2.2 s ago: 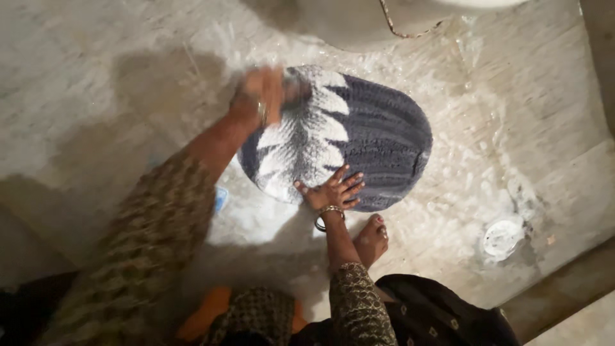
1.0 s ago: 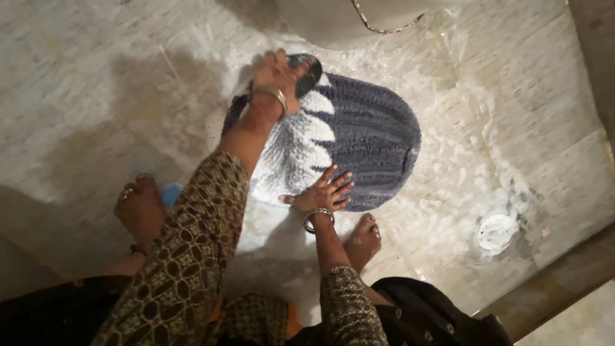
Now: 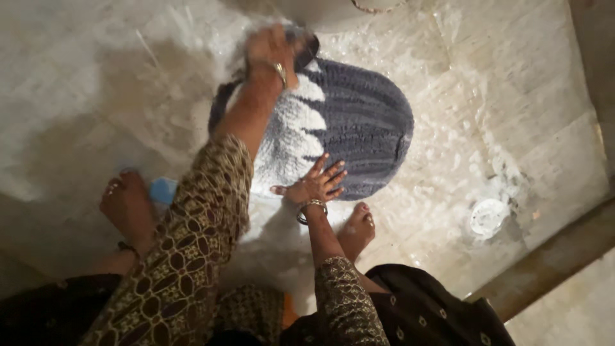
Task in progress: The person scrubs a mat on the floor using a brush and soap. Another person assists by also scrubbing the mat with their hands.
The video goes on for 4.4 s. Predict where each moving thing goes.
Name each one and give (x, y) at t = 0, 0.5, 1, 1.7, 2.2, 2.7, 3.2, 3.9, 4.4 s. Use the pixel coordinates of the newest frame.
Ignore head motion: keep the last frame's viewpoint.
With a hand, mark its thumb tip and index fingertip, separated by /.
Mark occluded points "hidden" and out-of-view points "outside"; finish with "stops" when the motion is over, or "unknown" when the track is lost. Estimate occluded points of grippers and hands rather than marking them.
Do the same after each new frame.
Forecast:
black oval scrub brush: (291, 51) (292, 55) (307, 67) (295, 147) (285, 166) (356, 164) (345, 192) (274, 197) (294, 185)
left hand: (284, 78)/(309, 27) (291, 77)/(299, 25) (309, 94)/(317, 52) (308, 175)/(322, 130) (235, 168)/(233, 143) (236, 164)/(233, 158) (238, 162)/(236, 155) (237, 163)/(236, 160) (238, 166)/(239, 152)
right hand: (273, 187)/(330, 154) (273, 189)/(331, 156) (279, 184)/(330, 151) (280, 190)/(330, 156) (267, 163)/(317, 157) (337, 173)/(380, 147) (321, 208)/(356, 185) (260, 220)/(301, 191) (279, 215)/(298, 180)

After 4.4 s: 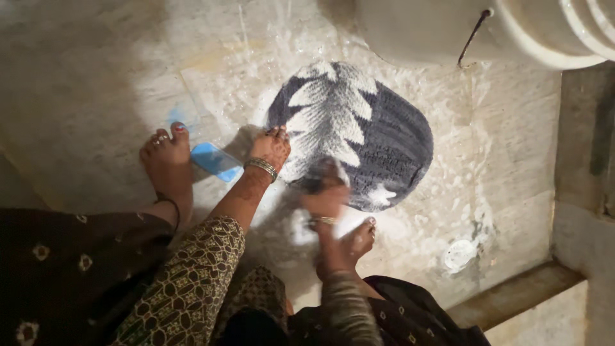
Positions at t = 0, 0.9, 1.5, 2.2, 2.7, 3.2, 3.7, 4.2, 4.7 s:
black oval scrub brush: (327, 180) (400, 191) (423, 187) (401, 156) (435, 168) (420, 128) (304, 85) (324, 114) (375, 140)
left hand: (282, 146)/(285, 133) (278, 144)/(281, 132) (284, 144)/(281, 137) (282, 146)/(282, 142) (279, 147)/(284, 141) (283, 147)/(286, 144) (285, 148)/(283, 147) (285, 143)/(282, 139) (279, 139)/(282, 126)
right hand: (305, 202)/(332, 177) (369, 189)/(402, 184) (401, 182)/(438, 176) (370, 151)/(425, 156) (409, 162)/(448, 148) (395, 137)/(411, 120) (303, 117)/(318, 87) (310, 139)/(340, 110) (348, 146)/(379, 124)

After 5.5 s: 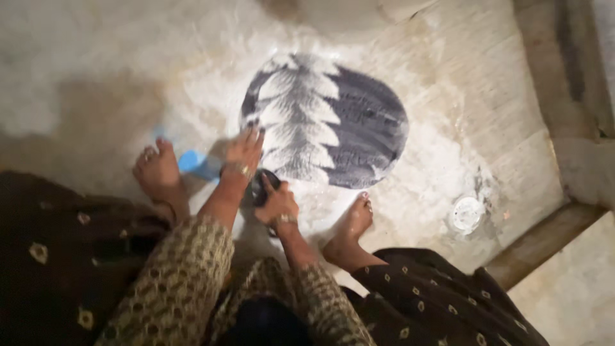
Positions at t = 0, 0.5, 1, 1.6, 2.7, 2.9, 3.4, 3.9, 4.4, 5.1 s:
black oval scrub brush: (264, 187) (295, 168) (336, 180) (361, 156) (399, 117) (312, 64) (393, 107) (384, 102) (312, 162) (344, 173)
left hand: (259, 150)/(261, 134) (251, 174)/(257, 156) (243, 133)/(247, 118) (241, 125)/(249, 107) (246, 128)/(254, 117) (242, 128)/(250, 114) (242, 128)/(251, 116) (242, 130)/(250, 116) (242, 129)/(249, 117) (242, 137)/(247, 112)
right hand: (260, 212)/(266, 179) (293, 184)/(321, 164) (317, 180)/(356, 178) (331, 161)/(377, 153) (379, 116)/(413, 99) (288, 87)/(309, 67) (367, 112)/(390, 96) (364, 116)/(397, 85) (296, 176)/(315, 161) (329, 180)/(359, 163)

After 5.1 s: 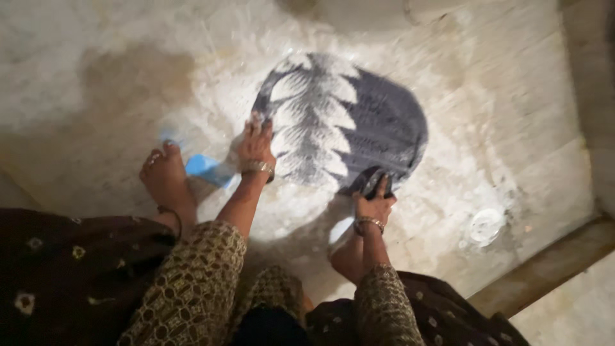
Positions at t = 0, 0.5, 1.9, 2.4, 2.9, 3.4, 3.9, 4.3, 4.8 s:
gray oval mat with white leaf pattern: (339, 123) (354, 125) (341, 146) (480, 177) (338, 149) (315, 120) stops
black oval scrub brush: (370, 187) (351, 198) (368, 204) (402, 228) (415, 241) (333, 176) (380, 152) (300, 143) (297, 123)
left hand: (264, 146)/(270, 120) (299, 108)/(286, 100) (299, 130)/(268, 116) (479, 182)/(483, 169) (304, 114)/(281, 89) (262, 129)/(273, 96) (250, 117)/(264, 91) (249, 119)/(264, 90) (246, 120)/(261, 90)
right hand: (354, 195)/(386, 177) (334, 197)/(372, 184) (360, 194)/(394, 205) (400, 220)/(424, 240) (413, 229)/(441, 251) (309, 186)/(347, 164) (365, 155)/(397, 137) (289, 162)/(311, 139) (289, 146)/(323, 116)

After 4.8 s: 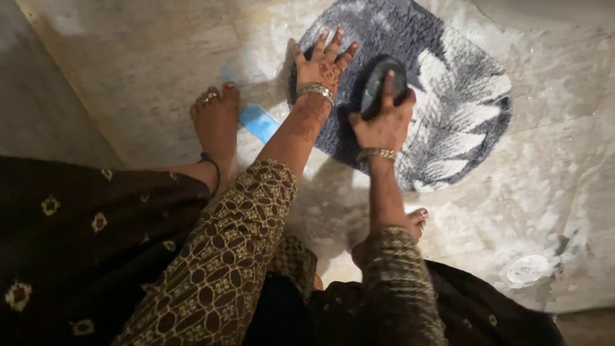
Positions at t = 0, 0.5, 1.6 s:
black oval scrub brush: (382, 92) (406, 87) (456, 62)
right hand: (363, 115)/(415, 94) (375, 106)/(410, 85) (427, 60)/(475, 70)

